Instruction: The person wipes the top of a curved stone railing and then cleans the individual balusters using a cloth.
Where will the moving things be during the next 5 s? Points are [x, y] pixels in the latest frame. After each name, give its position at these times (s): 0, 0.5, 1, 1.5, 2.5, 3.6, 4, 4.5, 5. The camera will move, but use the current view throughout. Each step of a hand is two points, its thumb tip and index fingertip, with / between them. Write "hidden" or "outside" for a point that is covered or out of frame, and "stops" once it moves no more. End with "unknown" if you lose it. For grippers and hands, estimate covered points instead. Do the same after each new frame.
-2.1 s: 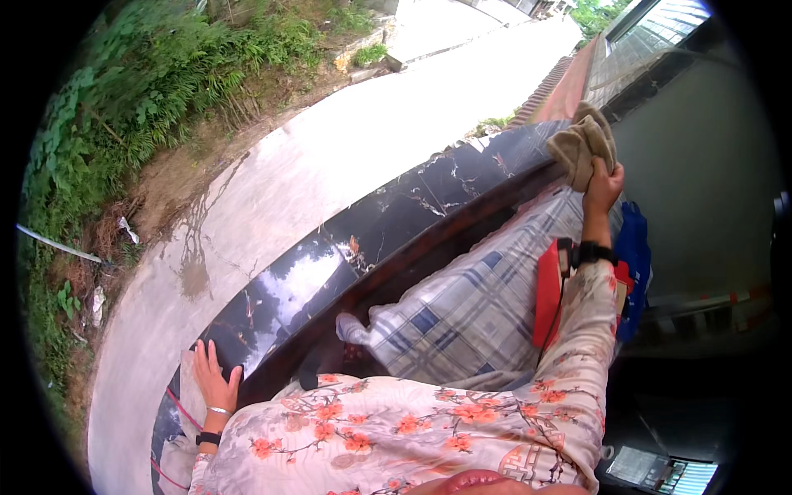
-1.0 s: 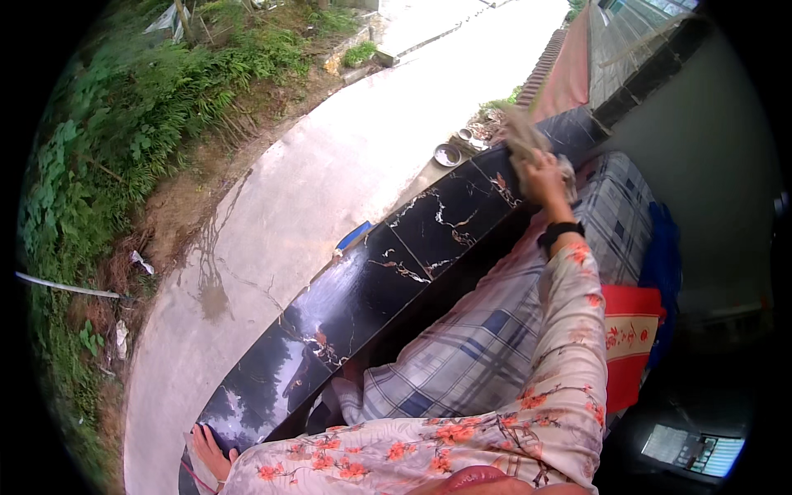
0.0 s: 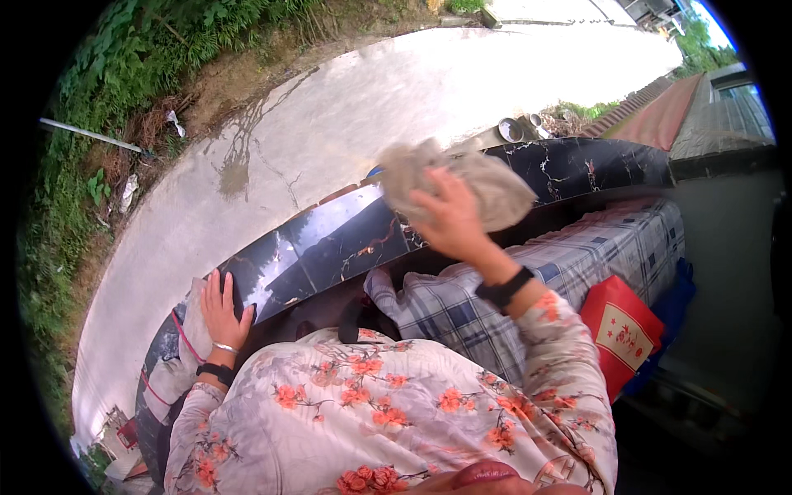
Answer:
beige cleaning cloth: [455, 186] [489, 174] [406, 190] [296, 209] [307, 231] [166, 309] [124, 375] [153, 412] [141, 401]
left hand: [249, 307]/[228, 274] [242, 303]/[220, 282] [183, 389]/[165, 375] [186, 406]/[171, 395] [213, 368]/[196, 346] [172, 403]/[154, 391] [174, 405]/[155, 396] [246, 484]/[243, 482] [290, 488]/[291, 485]
right hand: [419, 220]/[418, 195] [455, 199]/[471, 177] [376, 215]/[383, 198] [289, 225]/[292, 206] [308, 261]/[305, 240] [176, 320]/[170, 309] [117, 373]/[115, 369] [156, 408]/[150, 410] [157, 404]/[142, 401]

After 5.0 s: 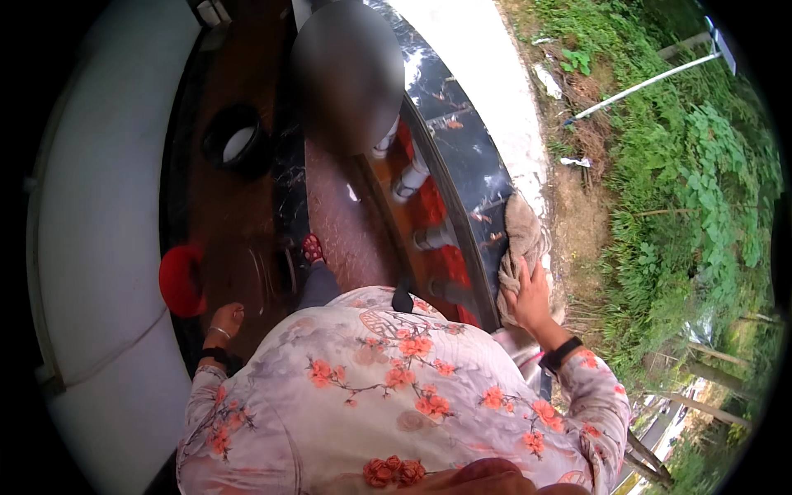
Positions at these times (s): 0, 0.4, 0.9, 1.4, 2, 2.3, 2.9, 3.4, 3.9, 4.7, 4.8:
beige cleaning cloth: [525, 247] [433, 78] [418, 59] outside outside [449, 107] [425, 81] [478, 183] [380, 54] [477, 380] [474, 382]
left hand: [243, 316]/[245, 313] [233, 245]/[237, 241] [213, 273]/[214, 276] [204, 254]/[205, 258] [215, 224]/[217, 224] [224, 202]/[226, 200] [228, 234]/[231, 231] [256, 238]/[259, 233] [224, 285]/[226, 283] [240, 251]/[244, 248] [245, 258]/[250, 254]
right hand: [506, 291]/[525, 258] [402, 86]/[421, 68] [395, 56]/[422, 43] outside [354, 8]/outside [441, 97]/[470, 91] [404, 89]/[430, 76] [463, 219]/[457, 193] [380, 82]/[376, 71] [445, 386]/[442, 382] [441, 391]/[440, 387]

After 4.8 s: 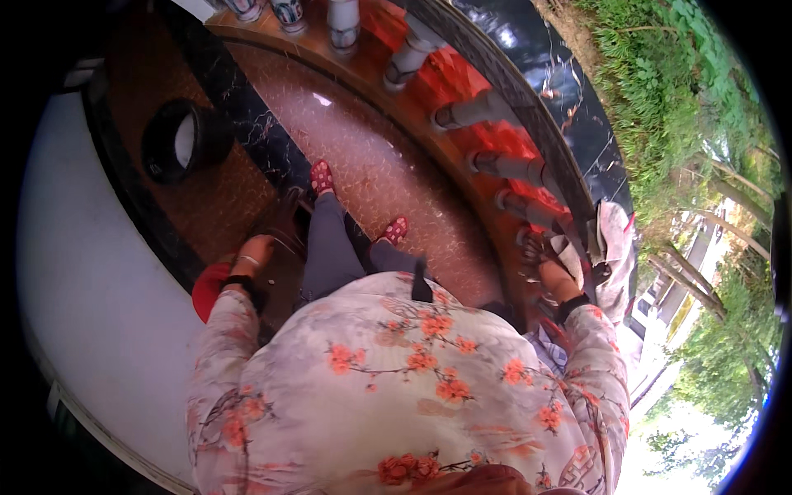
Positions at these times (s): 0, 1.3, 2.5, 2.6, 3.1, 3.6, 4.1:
beige cleaning cloth: [563, 256] [475, 252] [550, 191] [541, 202] [592, 285] [521, 256] [545, 264]
brown plastic stool: [277, 254] [259, 223] hidden hidden hidden hidden hidden
left hand: [271, 249]/[273, 242] [254, 217]/[246, 205] [526, 168]/[535, 149] [526, 165]/[535, 147] [521, 148]/[527, 133] [528, 152]/[532, 135] [521, 134]/[526, 118]
right hand: [535, 276]/[531, 271] [483, 267]/[491, 258] [545, 205]/[549, 201] [539, 221]/[542, 215] [583, 273]/[590, 284] [535, 259]/[543, 266] [542, 246]/[552, 255]

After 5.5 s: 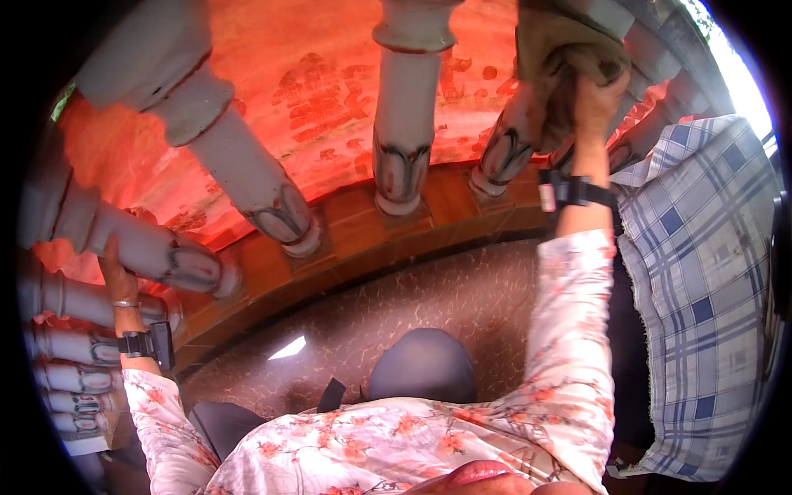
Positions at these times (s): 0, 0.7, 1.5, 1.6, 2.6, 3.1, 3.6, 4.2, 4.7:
beige cleaning cloth: [563, 68] [534, 87] [522, 64] [493, 109] [554, 87] [572, 85] [512, 181] [510, 192] [696, 86]
left hand: [110, 240]/[114, 225] [110, 238]/[112, 223] [114, 241]/[114, 227] [111, 240]/[112, 227] [109, 239]/[111, 226] [101, 238]/[112, 224] [80, 256]/[93, 238] [83, 237]/[88, 224] [88, 253]/[86, 245]
right hand: [575, 65]/[604, 55] [521, 100]/[523, 87] [507, 76]/[508, 70] [481, 108]/[479, 99] [552, 100]/[573, 92] [596, 70]/[581, 61] [529, 164]/[533, 156] [486, 183]/[505, 176] [642, 53]/[650, 58]

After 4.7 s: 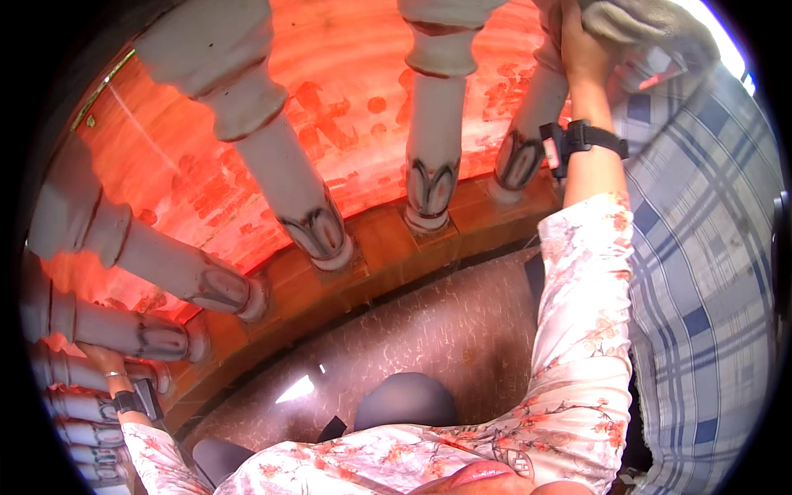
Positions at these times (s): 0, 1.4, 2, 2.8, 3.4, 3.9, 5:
beige cleaning cloth: [637, 35] [529, 198] [499, 141] [583, 151] [623, 70] [543, 211] [606, 94]
left hand: [84, 332]/[82, 325] [94, 347]/[95, 348] [97, 344]/[94, 341] [86, 346]/[85, 342] [88, 349]/[88, 346] [82, 355]/[85, 347] unknown
right hand: [557, 17]/[571, 20] [526, 179]/[536, 169] [499, 163]/[498, 163] [546, 169]/[551, 166] [606, 74]/[609, 54] [556, 180]/[563, 178] [598, 80]/[596, 63]

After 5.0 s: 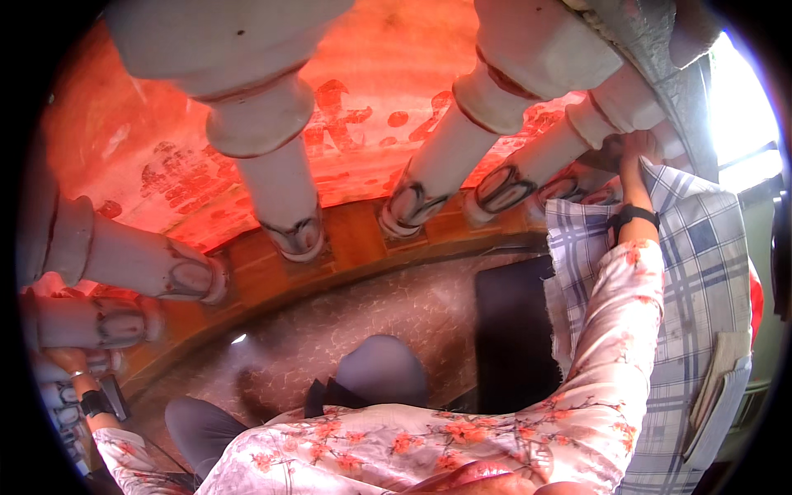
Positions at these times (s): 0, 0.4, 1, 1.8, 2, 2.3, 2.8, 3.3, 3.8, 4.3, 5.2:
beige cleaning cloth: [613, 151] [573, 191] [582, 168] [596, 178] [514, 213] [608, 154] [527, 217] [579, 166] [513, 189] [565, 127] [503, 242]
right hand: [611, 136]/[616, 121] [581, 185]/[587, 175] [595, 149]/[596, 150] [592, 173]/[595, 171] [553, 186]/[552, 177] [632, 143]/[639, 145] [523, 206]/[540, 193] [598, 167]/[605, 167] [537, 172]/[545, 157] [539, 105]/[545, 102] [539, 224]/[540, 220]

